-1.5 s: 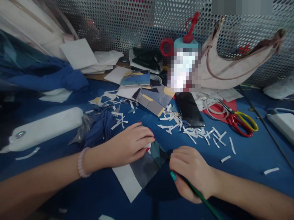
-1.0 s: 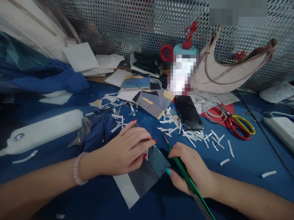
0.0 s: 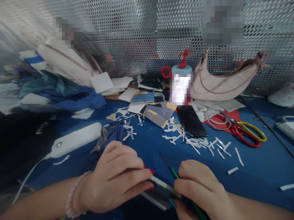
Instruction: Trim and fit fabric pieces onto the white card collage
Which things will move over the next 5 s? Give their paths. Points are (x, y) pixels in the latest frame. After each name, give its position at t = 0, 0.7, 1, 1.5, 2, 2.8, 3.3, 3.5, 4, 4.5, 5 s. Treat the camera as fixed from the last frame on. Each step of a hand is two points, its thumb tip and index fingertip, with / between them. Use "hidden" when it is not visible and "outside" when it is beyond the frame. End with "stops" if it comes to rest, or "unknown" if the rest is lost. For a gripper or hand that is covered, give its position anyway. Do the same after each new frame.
white card with fabric collage: (149, 183) (151, 185) (154, 189) (149, 193) (154, 168) (153, 172) (153, 170) (153, 170) (154, 171) (153, 168) (155, 164)
green craft knife: (185, 189) (191, 201) (195, 201) (185, 200) hidden hidden hidden hidden (190, 159) (179, 150) (177, 147)
left hand: (150, 179)/(150, 176) (147, 184)/(144, 176) (146, 186)/(144, 184) (149, 186)/(145, 189) (140, 158)/(143, 152) (148, 169)/(158, 173) (148, 167)/(159, 173) (147, 168)/(159, 172) (149, 169)/(161, 175) (145, 168)/(157, 169) (151, 161)/(157, 166)
right hand: (175, 191)/(172, 193) (183, 190)/(179, 200) (175, 194)/(177, 197) (176, 206)/(176, 212) (180, 163)/(175, 168) (180, 170)/(175, 173) (184, 171)/(177, 175) (189, 158)/(183, 165) (176, 148)/(165, 148) (176, 152)/(166, 148) (207, 126)/(198, 125)

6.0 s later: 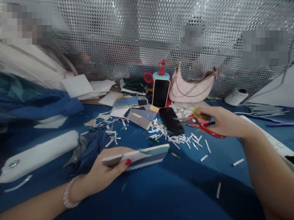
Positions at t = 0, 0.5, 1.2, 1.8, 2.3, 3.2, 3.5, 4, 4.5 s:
red and yellow scissors: (198, 122) (188, 144) (186, 148) (185, 149) (183, 150) (181, 151) (180, 151) (178, 151) (176, 153)
left hand: (135, 156)/(140, 158) (134, 155)/(141, 159) (133, 154)/(140, 160) (133, 154)/(140, 160) (132, 153)/(140, 159) (131, 154)/(138, 161) (127, 158)/(137, 162) stops
right hand: (198, 123)/(200, 121) (195, 140)/(198, 143) (178, 147)/(193, 144) (178, 147)/(193, 145) (173, 154)/(191, 146) (172, 152)/(190, 147) (170, 154)/(188, 148) (170, 153)/(188, 147) (171, 148)/(186, 147)

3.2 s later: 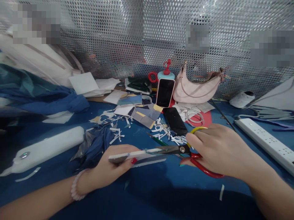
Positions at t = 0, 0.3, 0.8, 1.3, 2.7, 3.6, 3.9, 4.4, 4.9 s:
white card with fabric collage: (143, 157) (143, 157) (142, 157) (143, 158) (142, 160) (140, 170) (141, 169) (142, 167) (142, 166)
red and yellow scissors: (188, 150) (187, 151) (186, 150) (185, 151) (184, 151) (185, 157) (182, 156) (185, 161) (185, 160)
left hand: (136, 152)/(143, 159) (133, 155)/(142, 160) (133, 154)/(141, 160) (134, 155)/(141, 160) (135, 156)/(128, 164) (134, 164)/(117, 168) (134, 164)/(119, 166) (137, 164)/(122, 167) (137, 163)/(125, 167)
right hand: (177, 152)/(195, 147) (175, 154)/(193, 148) (175, 152)/(193, 147) (175, 147)/(191, 147) (170, 156)/(188, 145) (171, 160)/(187, 148) (166, 161)/(183, 147) (170, 163)/(189, 153) (171, 162)/(190, 152)

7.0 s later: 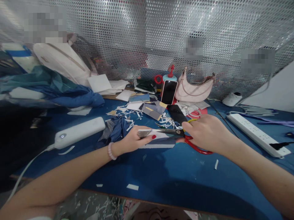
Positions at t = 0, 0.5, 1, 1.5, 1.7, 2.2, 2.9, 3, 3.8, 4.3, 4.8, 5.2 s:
red and yellow scissors: (184, 134) (185, 136) (183, 135) (186, 135) (190, 134) (187, 139) (186, 141) (186, 140) (189, 140) (189, 141) (188, 140) (191, 135)
left hand: (156, 136)/(144, 141) (157, 137)/(147, 142) (157, 136)/(146, 142) (157, 137)/(147, 141) (157, 135)/(148, 143) (155, 139)/(162, 133) (155, 140)/(161, 140) (155, 140)/(162, 139) (155, 140)/(162, 138) stops
right hand: (176, 133)/(188, 132) (175, 137)/(189, 132) (175, 138)/(188, 133) (177, 138)/(190, 133) (178, 138)/(195, 133) (179, 143)/(192, 137) (179, 145)/(194, 140) (181, 143)/(195, 141) (185, 146)/(196, 140) (182, 147)/(198, 142) (182, 143)/(198, 141) (185, 142)/(198, 135)

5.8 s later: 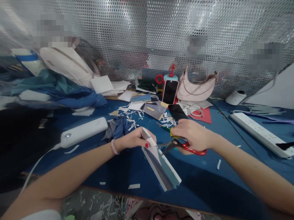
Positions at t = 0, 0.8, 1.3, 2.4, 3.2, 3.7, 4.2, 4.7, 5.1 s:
white card with fabric collage: (160, 161) (156, 168) (156, 169) (157, 129) (157, 127) (155, 128) (155, 128) (158, 131) (160, 136)
red and yellow scissors: (180, 144) (174, 151) (175, 153) (211, 116) hidden hidden (221, 125) (223, 127) (223, 127)
left hand: (151, 147)/(150, 149) (151, 154)/(149, 156) (149, 153)/(149, 156) (152, 121)/(151, 123) (155, 122)/(152, 120) (153, 119)/(151, 118) (153, 119)/(151, 118) (155, 121)/(153, 121) (157, 125)/(156, 124)
right hand: (172, 147)/(179, 143) (171, 146)/(175, 146) (170, 149)/(175, 146) (203, 114)/(207, 117) unknown

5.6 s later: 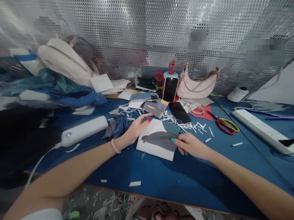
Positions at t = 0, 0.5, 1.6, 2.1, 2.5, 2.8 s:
white card with fabric collage: (158, 138) (153, 142) (163, 123) (156, 150) (164, 148) (163, 144)
left hand: (151, 117)/(152, 115) (151, 118)/(152, 117) (151, 121)/(148, 113) (153, 129)/(155, 119) (155, 149)/(161, 129) (152, 144)/(159, 128)
right hand: (166, 140)/(181, 150) (161, 148)/(178, 159) (171, 135)/(175, 139) (179, 132)/(176, 132) (181, 131)/(181, 134) (179, 133)/(178, 136)

